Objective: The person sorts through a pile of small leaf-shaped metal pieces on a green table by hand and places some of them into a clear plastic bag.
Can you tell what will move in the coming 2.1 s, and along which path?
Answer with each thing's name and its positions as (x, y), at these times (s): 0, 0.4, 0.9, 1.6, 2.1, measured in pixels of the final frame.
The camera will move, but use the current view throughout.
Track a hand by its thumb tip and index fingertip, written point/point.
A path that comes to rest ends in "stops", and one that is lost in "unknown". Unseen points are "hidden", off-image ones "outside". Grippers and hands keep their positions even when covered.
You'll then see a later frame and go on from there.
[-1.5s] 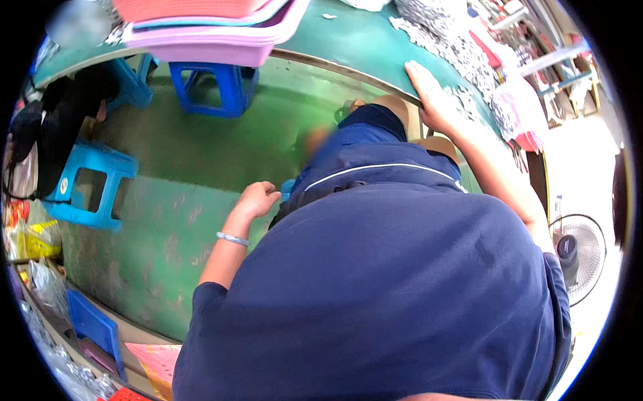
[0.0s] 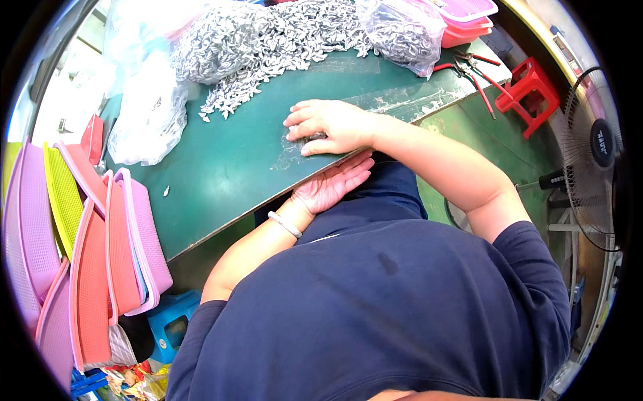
left hand: (320, 145)/(356, 145) (311, 150)/(337, 142) (314, 187)/(334, 173) outside (365, 1)/outside
right hand: (307, 153)/(292, 137) (308, 178)/(304, 170) (311, 218)/(306, 208) outside (408, 46)/(405, 33)

